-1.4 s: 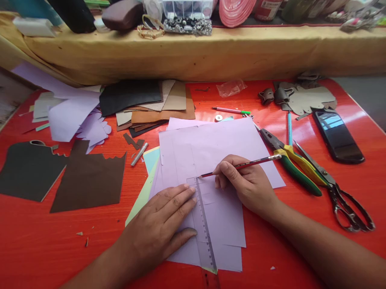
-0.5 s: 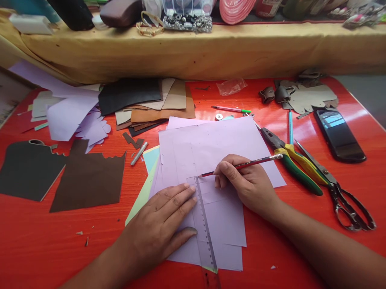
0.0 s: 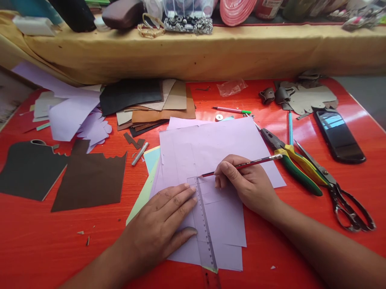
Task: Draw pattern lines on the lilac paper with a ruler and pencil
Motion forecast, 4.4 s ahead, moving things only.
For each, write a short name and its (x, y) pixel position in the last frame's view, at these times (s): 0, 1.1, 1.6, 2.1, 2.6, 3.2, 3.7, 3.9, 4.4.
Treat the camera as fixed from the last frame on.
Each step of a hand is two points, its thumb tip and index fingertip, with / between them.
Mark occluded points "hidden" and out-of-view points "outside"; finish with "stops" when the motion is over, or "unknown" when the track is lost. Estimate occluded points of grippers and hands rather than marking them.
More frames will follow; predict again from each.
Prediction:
clear plastic ruler: (201, 229) (202, 229) (177, 237) stops
left hand: (193, 224)/(197, 200) (192, 223)/(198, 199) (173, 217)/(176, 200) (176, 223)/(178, 204) stops
right hand: (218, 160)/(221, 182) (220, 159)/(221, 181) (226, 158)/(222, 178) (222, 160)/(219, 178) stops

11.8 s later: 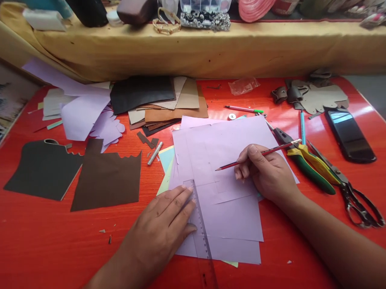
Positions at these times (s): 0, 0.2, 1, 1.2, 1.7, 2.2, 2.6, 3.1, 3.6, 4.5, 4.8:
red pencil with eraser tip: (258, 155) (258, 156) (258, 155) (258, 156) (258, 159) (234, 167) (234, 166) stops
right hand: (248, 145)/(240, 164) (248, 146)/(240, 164) (247, 146)/(239, 163) (248, 145)/(239, 162) (248, 147)/(241, 165) (221, 155)/(215, 173) stops

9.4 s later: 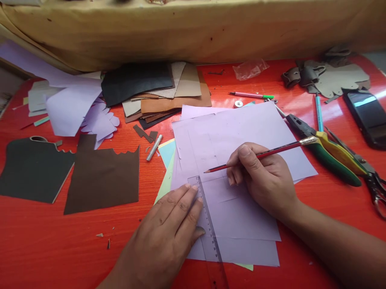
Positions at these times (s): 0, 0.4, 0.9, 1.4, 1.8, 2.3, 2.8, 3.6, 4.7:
red pencil with eraser tip: (259, 156) (254, 161) (253, 161) (252, 162) (251, 161) (252, 161) (251, 162) (252, 162) (261, 154)
right hand: (239, 143)/(231, 168) (226, 155)/(226, 181) (225, 153)/(225, 181) (225, 155)/(225, 180) (223, 155)/(228, 183) (224, 156)/(229, 184) (223, 154)/(229, 183) (223, 155)/(228, 183) (245, 138)/(237, 162)

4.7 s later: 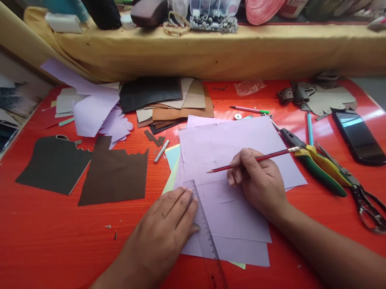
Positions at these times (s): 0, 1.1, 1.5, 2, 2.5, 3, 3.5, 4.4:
clear plastic ruler: (204, 234) (227, 216) (222, 197) (226, 189) (223, 183) stops
red pencil with eraser tip: (253, 161) (247, 157) (260, 167) (263, 153) (264, 147) (264, 151) (265, 151) (271, 153)
left hand: (196, 220)/(197, 201) (208, 232)/(202, 199) (216, 234)/(206, 195) (219, 229)/(211, 196) (215, 222)/(210, 191) (218, 224)/(209, 191) (213, 222)/(209, 190) (213, 220)/(209, 190)
right hand: (240, 147)/(233, 167) (241, 141)/(232, 160) (248, 154)/(235, 174) (253, 142)/(242, 161) (255, 136)/(244, 154) (249, 142)/(241, 163) (248, 143)/(240, 163) (251, 145)/(242, 165)

